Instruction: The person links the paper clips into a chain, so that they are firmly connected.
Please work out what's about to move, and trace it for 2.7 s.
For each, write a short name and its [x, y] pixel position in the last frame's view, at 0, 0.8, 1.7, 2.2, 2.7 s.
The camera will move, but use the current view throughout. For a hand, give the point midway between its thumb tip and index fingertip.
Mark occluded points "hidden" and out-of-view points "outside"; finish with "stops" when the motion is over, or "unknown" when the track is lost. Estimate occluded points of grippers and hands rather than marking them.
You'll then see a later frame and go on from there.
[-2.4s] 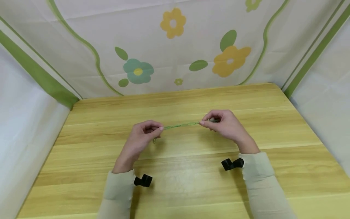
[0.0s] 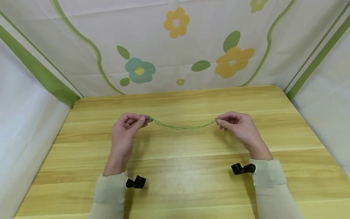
green paper clip chain: [182, 128] [185, 137] [187, 137] [188, 138] [178, 139]
left hand: [143, 118] [171, 121] [187, 127] [183, 126] [165, 119]
right hand: [217, 121] [204, 120] [195, 124] [197, 126] [197, 133]

